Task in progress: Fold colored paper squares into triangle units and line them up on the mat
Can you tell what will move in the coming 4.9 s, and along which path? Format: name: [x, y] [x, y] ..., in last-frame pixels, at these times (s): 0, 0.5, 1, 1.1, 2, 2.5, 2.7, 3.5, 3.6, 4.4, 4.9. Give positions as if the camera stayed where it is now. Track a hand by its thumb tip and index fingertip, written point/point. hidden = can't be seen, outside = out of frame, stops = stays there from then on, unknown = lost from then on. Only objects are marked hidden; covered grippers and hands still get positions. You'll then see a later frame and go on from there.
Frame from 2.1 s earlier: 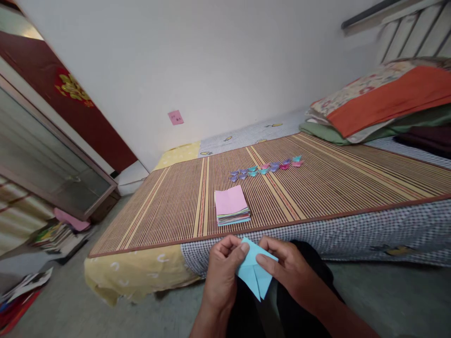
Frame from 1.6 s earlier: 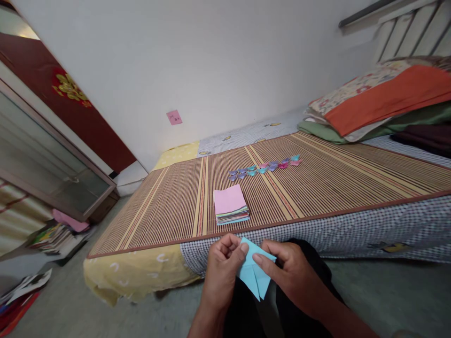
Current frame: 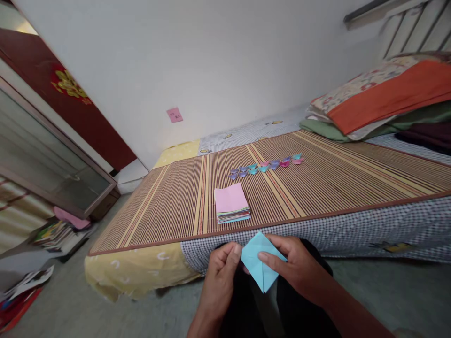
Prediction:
light blue folded paper: [261, 260] [256, 262] [255, 264] [255, 264] [264, 238] [255, 246] stops
left hand: [245, 245]/[246, 266] [256, 252]/[249, 264] [255, 250]/[249, 265] [256, 250]/[248, 264] [258, 252]/[251, 225] [255, 250]/[253, 236] [253, 250]/[251, 234] [254, 244]/[250, 231] [254, 243]/[245, 224] [257, 241]/[261, 246] [255, 242]/[245, 239]
right hand: [256, 254]/[259, 263] [257, 256]/[275, 267] [263, 260]/[283, 276] [264, 259]/[282, 274] [264, 236]/[266, 236] [270, 246]/[258, 231] [265, 250]/[254, 244] [260, 239]/[264, 253] [261, 239]/[266, 254] [260, 240]/[265, 256] [260, 241]/[262, 255]

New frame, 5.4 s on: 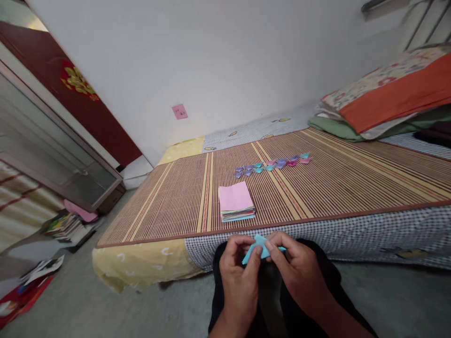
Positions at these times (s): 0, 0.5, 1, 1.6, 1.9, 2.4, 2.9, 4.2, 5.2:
left hand: [258, 246]/[255, 246] [258, 242]/[255, 247] [257, 242]/[254, 249] [256, 243]/[255, 250] [259, 244]/[252, 241] [250, 241]/[248, 245] [252, 239]/[248, 246] [264, 247]/[259, 255] [258, 243]/[260, 253]
right hand: [267, 242]/[268, 257] [265, 243]/[268, 257] [265, 245]/[270, 261] [265, 246]/[273, 263] [266, 248]/[274, 265] [266, 243]/[269, 236] [270, 242]/[267, 244] [264, 240]/[266, 251] [263, 246]/[272, 259]

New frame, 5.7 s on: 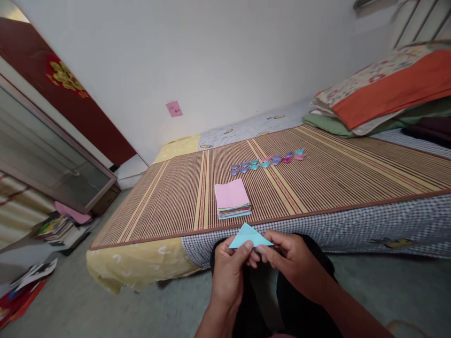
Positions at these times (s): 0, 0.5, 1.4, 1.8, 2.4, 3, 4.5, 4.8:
light blue folded paper: [248, 237] [240, 234] [245, 169] [243, 172] [235, 168] stops
left hand: [254, 240]/[255, 247] [247, 237]/[246, 243] [245, 167]/[245, 171] [243, 170]/[244, 171] [234, 174]/[234, 171] [233, 174]/[232, 169] [230, 174]/[232, 163] [233, 173]/[231, 165]
right hand: [257, 246]/[261, 260] [259, 241]/[261, 252] [245, 159]/[248, 169] [243, 164]/[244, 172] [238, 170]/[236, 165] [241, 170]/[238, 171] [239, 170]/[237, 165] [242, 167]/[241, 163]

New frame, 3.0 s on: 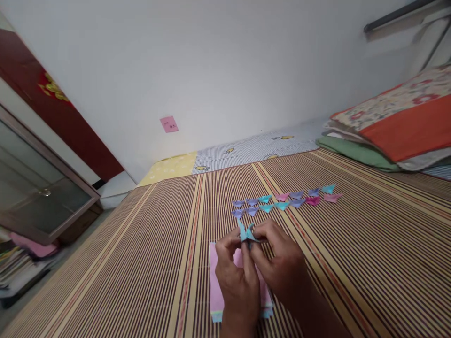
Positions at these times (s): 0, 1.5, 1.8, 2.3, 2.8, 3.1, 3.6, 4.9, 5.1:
light blue folded paper: [247, 234] [249, 248] [251, 247] [248, 249] [244, 249] [248, 246] [242, 245] [245, 240] [244, 241]
left hand: [243, 245]/[241, 238] [238, 249]/[242, 228] [242, 246]/[239, 230] [245, 249]/[241, 242] [246, 244]/[238, 244] [246, 243]/[241, 242] [242, 240]/[233, 245] [243, 239]/[242, 230] [242, 238]/[241, 230]
right hand: [257, 239]/[253, 244] [256, 243]/[251, 235] [261, 239]/[260, 235] [257, 240]/[253, 218] [256, 243]/[245, 237] [255, 245]/[247, 221] [254, 241]/[248, 239] [257, 239]/[251, 235] [255, 239]/[247, 233]

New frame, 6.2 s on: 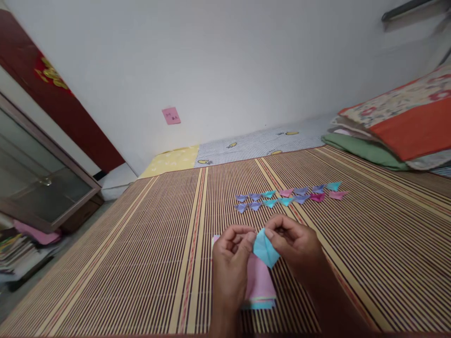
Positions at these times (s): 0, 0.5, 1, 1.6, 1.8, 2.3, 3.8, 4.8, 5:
light blue folded paper: [265, 248] [262, 248] [268, 249] [269, 248] [264, 253] [252, 237] [247, 240] [246, 242] [247, 244]
left hand: [257, 232]/[256, 235] [254, 231]/[256, 242] [259, 233]/[263, 244] [257, 240]/[254, 240] [256, 240]/[250, 243] [248, 234]/[247, 229] [243, 232]/[247, 231] [234, 229]/[236, 233] [239, 233]/[239, 236]
right hand: [264, 230]/[267, 238] [258, 230]/[261, 239] [262, 225]/[266, 236] [261, 223]/[264, 234] [256, 227]/[261, 239] [264, 230]/[254, 224] [253, 232]/[257, 242] [253, 234]/[262, 244] [253, 236]/[261, 246]

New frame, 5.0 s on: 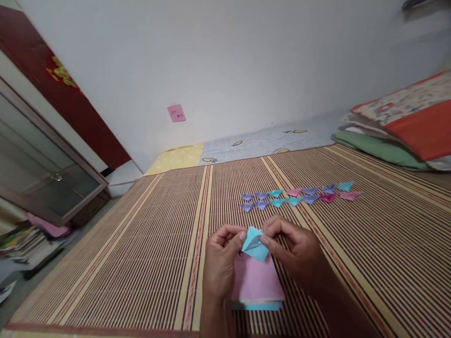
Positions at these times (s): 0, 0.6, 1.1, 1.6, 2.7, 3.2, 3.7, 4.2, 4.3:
light blue folded paper: [255, 243] [259, 249] [260, 253] [261, 252] [263, 255] [262, 248] [264, 241] stops
left hand: [247, 231]/[246, 235] [254, 237]/[251, 238] [256, 241]/[252, 244] [256, 238]/[256, 244] [258, 238]/[256, 244] [254, 231]/[250, 235] [269, 240]/[263, 245] [256, 230]/[258, 238] [252, 229]/[253, 239]
right hand: [261, 235]/[270, 245] [257, 243]/[256, 245] [258, 241]/[261, 249] [259, 240]/[265, 249] [258, 240]/[267, 255] [258, 234]/[263, 246] [262, 229]/[264, 241] stops

